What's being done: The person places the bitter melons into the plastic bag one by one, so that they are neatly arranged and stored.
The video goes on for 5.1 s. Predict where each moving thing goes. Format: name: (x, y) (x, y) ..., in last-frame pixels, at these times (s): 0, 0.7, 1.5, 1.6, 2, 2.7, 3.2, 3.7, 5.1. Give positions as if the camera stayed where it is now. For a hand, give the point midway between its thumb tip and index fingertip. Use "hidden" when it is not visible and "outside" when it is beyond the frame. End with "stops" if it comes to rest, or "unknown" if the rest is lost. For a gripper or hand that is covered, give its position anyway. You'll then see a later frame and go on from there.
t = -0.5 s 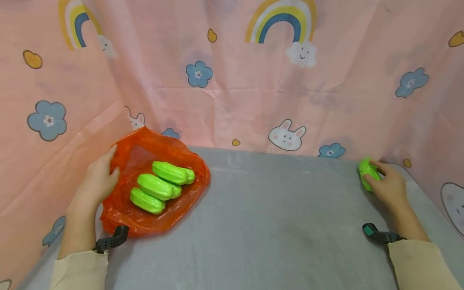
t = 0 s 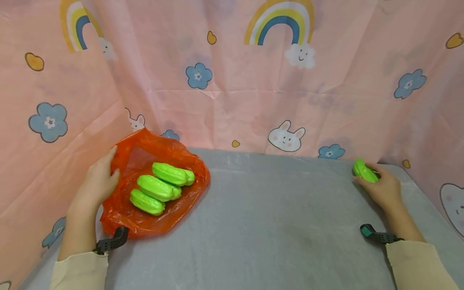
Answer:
green bitter melon: (365, 172) (359, 177) (364, 175) (363, 175) (361, 172) (346, 161) (316, 151) (280, 140) (172, 156)
right hand: (367, 169) (370, 168) (366, 170) (367, 170) (364, 164) (348, 153) (317, 145) (282, 136) (172, 158)

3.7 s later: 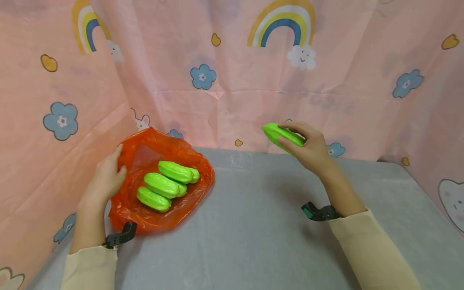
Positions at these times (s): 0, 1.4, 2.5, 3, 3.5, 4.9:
green bitter melon: (283, 138) (179, 154) (165, 168) (165, 174) (164, 179) (168, 182)
right hand: (285, 134) (179, 156) (163, 170) (162, 174) (161, 177) (239, 160)

